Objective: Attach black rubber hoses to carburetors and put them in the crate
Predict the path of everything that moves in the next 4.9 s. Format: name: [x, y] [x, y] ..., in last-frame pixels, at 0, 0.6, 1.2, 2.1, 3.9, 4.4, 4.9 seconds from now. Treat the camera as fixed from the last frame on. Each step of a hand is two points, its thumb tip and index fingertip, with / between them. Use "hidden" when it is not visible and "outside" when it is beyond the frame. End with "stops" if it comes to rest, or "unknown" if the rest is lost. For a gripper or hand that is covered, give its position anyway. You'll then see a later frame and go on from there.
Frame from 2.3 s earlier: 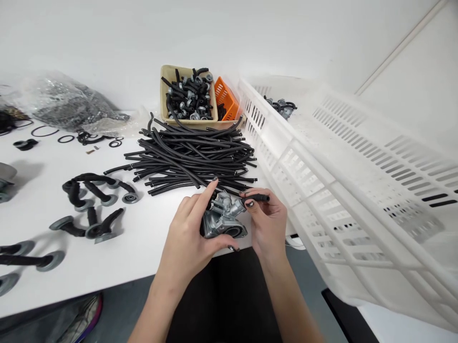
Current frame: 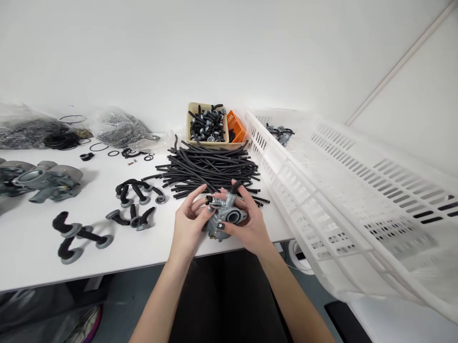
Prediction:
grey metal carburetor: [224, 215] [203, 220] [199, 215] [203, 210] stops
metal cap with black rubber elbow: [235, 188] [210, 178] [198, 173] [200, 174] [199, 174] [200, 174] [203, 175]
long black rubber hose: hidden [229, 166] [248, 149] [276, 193] [261, 249] [259, 254] [256, 255]
left hand: [214, 201]/[207, 185] [186, 199]/[204, 192] [178, 197]/[196, 190] [190, 201]/[196, 190] [192, 202]/[192, 193] [198, 204]/[195, 199] [202, 203]/[196, 200]
right hand: [218, 224]/[231, 180] [237, 169]/[233, 164] [256, 167]/[262, 146] [253, 201]/[253, 188] [239, 229]/[231, 229] [234, 232]/[229, 231] [228, 229]/[224, 231]

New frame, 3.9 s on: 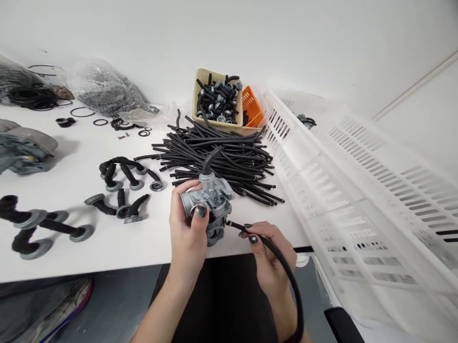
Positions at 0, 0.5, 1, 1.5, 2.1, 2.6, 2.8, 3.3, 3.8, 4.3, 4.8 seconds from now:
grey metal carburetor: [209, 207] [210, 206] [212, 206] [221, 215] [216, 216] [216, 210] [215, 209] [228, 214] [224, 212] [226, 216] [233, 223]
metal cap with black rubber elbow: [210, 160] [211, 159] [215, 162] [228, 165] [222, 164] [223, 162] [221, 161] [247, 175] [248, 178] [250, 181] [258, 190]
long black rubber hose: [286, 267] [282, 272] [278, 273] [311, 204] [289, 185] [292, 191] [290, 196] [337, 239] [310, 209] [251, 174] [241, 183]
left hand: [201, 198]/[198, 183] [209, 202]/[201, 191] [213, 200]/[203, 193] [203, 200]/[214, 194] [192, 191]/[214, 192] [188, 182]/[216, 181] [186, 182]/[214, 180] [205, 193]/[217, 177] [218, 206]/[218, 190] [221, 215]/[218, 194] [219, 210]/[229, 195]
right hand: [254, 235]/[246, 234] [247, 237]/[242, 237] [241, 233]/[235, 235] [244, 218]/[251, 215] [243, 211]/[251, 191] [247, 210]/[250, 202] [246, 207]/[247, 204] [253, 216]/[258, 214] [248, 201]/[250, 212] [247, 186]/[249, 190] [255, 189]/[241, 185]

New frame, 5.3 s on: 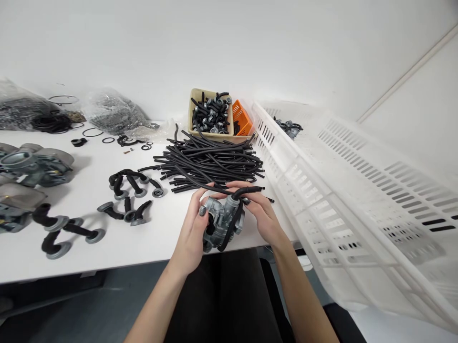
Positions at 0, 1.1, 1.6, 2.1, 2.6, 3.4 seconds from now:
metal cap with black rubber elbow: [245, 191] hidden [248, 193] [250, 192] [254, 199] [246, 192]
long black rubber hose: [228, 193] [210, 220] [228, 213] [230, 210] [242, 210] [224, 208]
left hand: [205, 203]/[212, 184] [218, 214]/[222, 202] [219, 215]/[222, 196] [225, 220]/[225, 198] [231, 227]/[230, 203] [218, 214]/[222, 198]
right hand: [244, 198]/[226, 192] [218, 224]/[211, 214] [237, 252]/[230, 259] [250, 249]/[239, 236] [251, 239]/[245, 238] [238, 221]/[231, 221]

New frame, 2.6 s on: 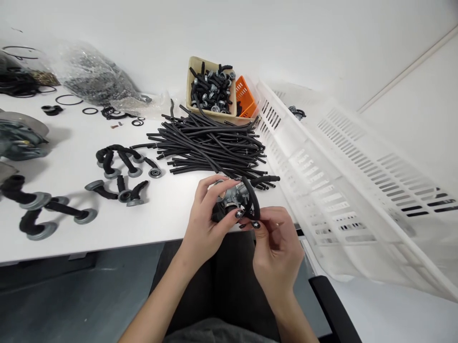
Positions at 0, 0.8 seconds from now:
metal cap with black rubber elbow: [263, 179] [255, 172]
long black rubber hose: [250, 191] [231, 188]
left hand: [239, 207]/[237, 184] [225, 194]/[228, 178]
right hand: [258, 220]/[253, 219] [245, 201]/[238, 201]

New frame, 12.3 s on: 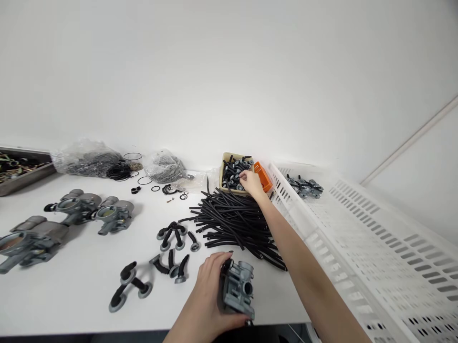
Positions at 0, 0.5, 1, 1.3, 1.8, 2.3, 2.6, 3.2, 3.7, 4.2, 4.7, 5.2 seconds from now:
grey metal carburetor: [238, 288] [240, 285] [256, 279] stops
metal cap with black rubber elbow: [241, 177] [284, 245] [287, 267] [287, 278] [283, 280] [283, 282] [283, 282] [284, 282] [283, 283] [279, 277] [279, 276] [283, 279]
left hand: [235, 313]/[231, 256] [243, 308]/[234, 249] [265, 294]/[249, 261] [269, 298]/[252, 262] [269, 299]/[252, 263] [271, 301]/[252, 264] stops
right hand: [238, 174]/[239, 173] [299, 237]/[289, 242] [290, 267]/[288, 263] [285, 278]/[290, 273] [275, 287]/[277, 269] [274, 286]/[277, 270] [273, 286]/[276, 269] [274, 284]/[273, 272] [270, 292]/[273, 278] [269, 288]/[269, 275] [276, 289]/[266, 273] [271, 288]/[267, 266]

